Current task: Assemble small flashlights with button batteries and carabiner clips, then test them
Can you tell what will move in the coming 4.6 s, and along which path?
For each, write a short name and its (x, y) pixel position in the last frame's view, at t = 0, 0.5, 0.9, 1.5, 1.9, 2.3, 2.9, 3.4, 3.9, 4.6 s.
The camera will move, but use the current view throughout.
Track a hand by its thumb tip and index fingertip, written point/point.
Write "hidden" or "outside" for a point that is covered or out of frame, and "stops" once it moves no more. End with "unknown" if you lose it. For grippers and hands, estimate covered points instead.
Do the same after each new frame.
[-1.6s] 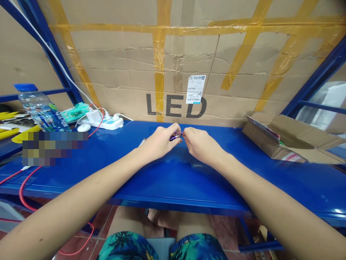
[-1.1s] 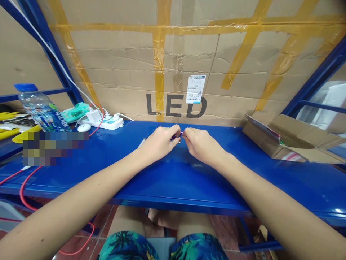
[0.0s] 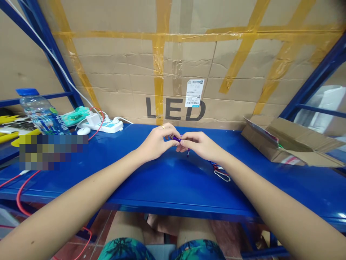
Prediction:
purple mini flashlight: (177, 139) (179, 138) (179, 138) (182, 140) (182, 140) (182, 140) (182, 140) (181, 138) (183, 137) (184, 136)
left hand: (180, 141)/(180, 140) (175, 124)/(180, 126) (156, 111)/(177, 123) stops
right hand: (180, 141)/(179, 146) (182, 141)/(182, 142) (183, 140)/(183, 143) (183, 141)/(183, 145) (183, 141)/(183, 145) (184, 140)/(183, 145) (184, 140)/(183, 145) (184, 139)/(181, 143) (187, 138)/(186, 143) (188, 137)/(188, 142)

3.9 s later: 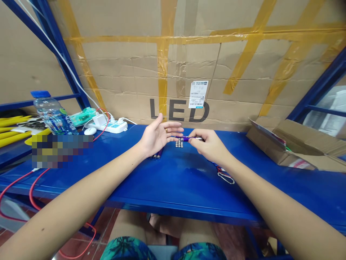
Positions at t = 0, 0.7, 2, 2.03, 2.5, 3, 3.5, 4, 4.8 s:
purple mini flashlight: (186, 139) (187, 137) (181, 128) (181, 128) (182, 134) stops
left hand: (162, 112)/(182, 124) (162, 112)/(182, 125) (178, 126)/(178, 128) (178, 126)/(178, 128) (177, 133)/(180, 133) (179, 132)/(183, 134) (182, 133)/(184, 134) (183, 136)/(185, 135) (172, 131)/(173, 132)
right hand: (190, 139)/(190, 144) (192, 138)/(192, 143) (189, 132)/(186, 132) (189, 131)/(186, 131) (189, 133)/(186, 134) (189, 132)/(185, 134) (190, 133)/(185, 134) (191, 136)/(185, 133) (197, 126)/(193, 126)

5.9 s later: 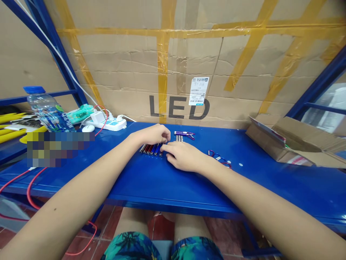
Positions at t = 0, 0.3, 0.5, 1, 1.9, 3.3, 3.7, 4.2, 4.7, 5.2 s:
purple mini flashlight: (162, 149) (162, 144) (167, 145) (201, 144) (196, 143) (196, 146) (198, 147) (196, 146) (195, 149) (195, 146)
left hand: (163, 140)/(168, 143) (165, 140)/(169, 143) (166, 141)/(169, 143) (178, 141)/(181, 145) (181, 146)/(184, 148) (193, 147)/(192, 151) (194, 149)/(197, 151) (190, 142)/(192, 144) (180, 147)/(181, 150) (189, 145)/(190, 147)
right hand: (167, 154)/(162, 155) (164, 153)/(163, 154) (170, 156)/(173, 159) (207, 152)/(196, 143) (195, 147)/(196, 145) (197, 150)/(196, 152) (199, 150)/(197, 152) (198, 150)/(193, 150) (197, 150)/(190, 153) (198, 149)/(192, 150)

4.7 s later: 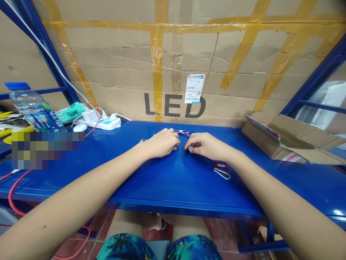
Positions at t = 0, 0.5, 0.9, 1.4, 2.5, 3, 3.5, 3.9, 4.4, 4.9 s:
purple mini flashlight: (191, 148) (190, 145) (192, 144) (192, 145) (190, 147) (188, 144) (188, 146) (187, 140) (169, 121) (164, 118)
small silver flashlight end cap: hidden hidden hidden hidden hidden hidden hidden hidden (164, 145) (170, 141)
left hand: (175, 145)/(176, 149) (184, 143)/(185, 146) (189, 145)/(190, 149) (188, 147)/(190, 150) (171, 145)/(173, 150) (184, 143)/(184, 144) (185, 144)/(189, 147) (187, 143)/(187, 142) (169, 115)/(169, 114) (167, 115)/(167, 112)
right hand: (192, 149)/(185, 151) (193, 148)/(187, 149) (193, 148)/(192, 150) (192, 149)/(192, 151) (190, 150)/(185, 151) (190, 150)/(187, 151) (189, 150)/(188, 151) (187, 146)/(191, 151) (178, 143)/(174, 145) (173, 144)/(171, 147)

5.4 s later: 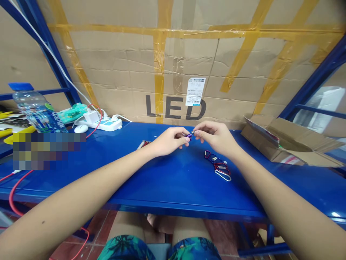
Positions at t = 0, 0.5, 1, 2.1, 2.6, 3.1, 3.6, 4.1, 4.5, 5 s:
purple mini flashlight: (189, 136) (185, 137) (189, 139) (192, 143) (194, 144) (193, 140) (191, 134) (170, 120) stops
red carabiner clip: (208, 155) (208, 155) (208, 155) (208, 155) (208, 155) (208, 155) (208, 155) (208, 155) (206, 154) (194, 146)
small silver flashlight end cap: (193, 133) (192, 135) (192, 139) (194, 144) (196, 144) (196, 140) (196, 131) hidden hidden hidden
left hand: (190, 139)/(192, 140) (190, 140)/(190, 140) (190, 137)/(186, 146) (191, 145)/(191, 150) (193, 145)/(192, 152) (193, 141)/(193, 144) (189, 133)/(191, 135) (172, 120)/(176, 118) stops
right hand: (193, 132)/(194, 133) (191, 136)/(191, 137) (197, 143)/(190, 148) (191, 148)/(199, 155) (193, 147)/(201, 156) (196, 143)/(201, 151) (198, 133)/(198, 139) (203, 142)/(207, 145) (202, 153)/(209, 156) (195, 148)/(194, 148)

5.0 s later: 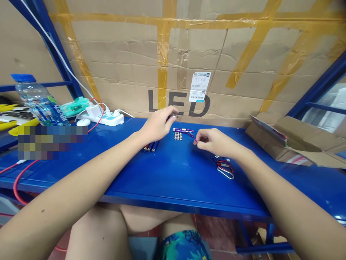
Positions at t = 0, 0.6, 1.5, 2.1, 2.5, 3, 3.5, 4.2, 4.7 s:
purple mini flashlight: (174, 116) (185, 131) (183, 132) (184, 133) (185, 132) (185, 133) (181, 127) (183, 131) (191, 130)
red carabiner clip: (196, 142) (195, 134) (193, 133) (194, 133) (195, 133) (200, 134) (199, 129) (198, 143) hidden
left hand: (175, 118)/(179, 115) (187, 134)/(192, 132) (187, 134)/(185, 138) (190, 136)/(188, 140) (188, 133)/(187, 134) (188, 135)/(190, 135) (183, 130)/(183, 127) (188, 134)/(192, 134) (174, 101)/(188, 119)
right hand: (198, 145)/(197, 144) (193, 135)/(195, 134) (192, 133)/(194, 134) (194, 136)/(198, 135) (197, 134)/(200, 136) (195, 134)/(199, 138) (200, 131)/(201, 131) (191, 135)/(189, 139) (196, 132)/(199, 135)

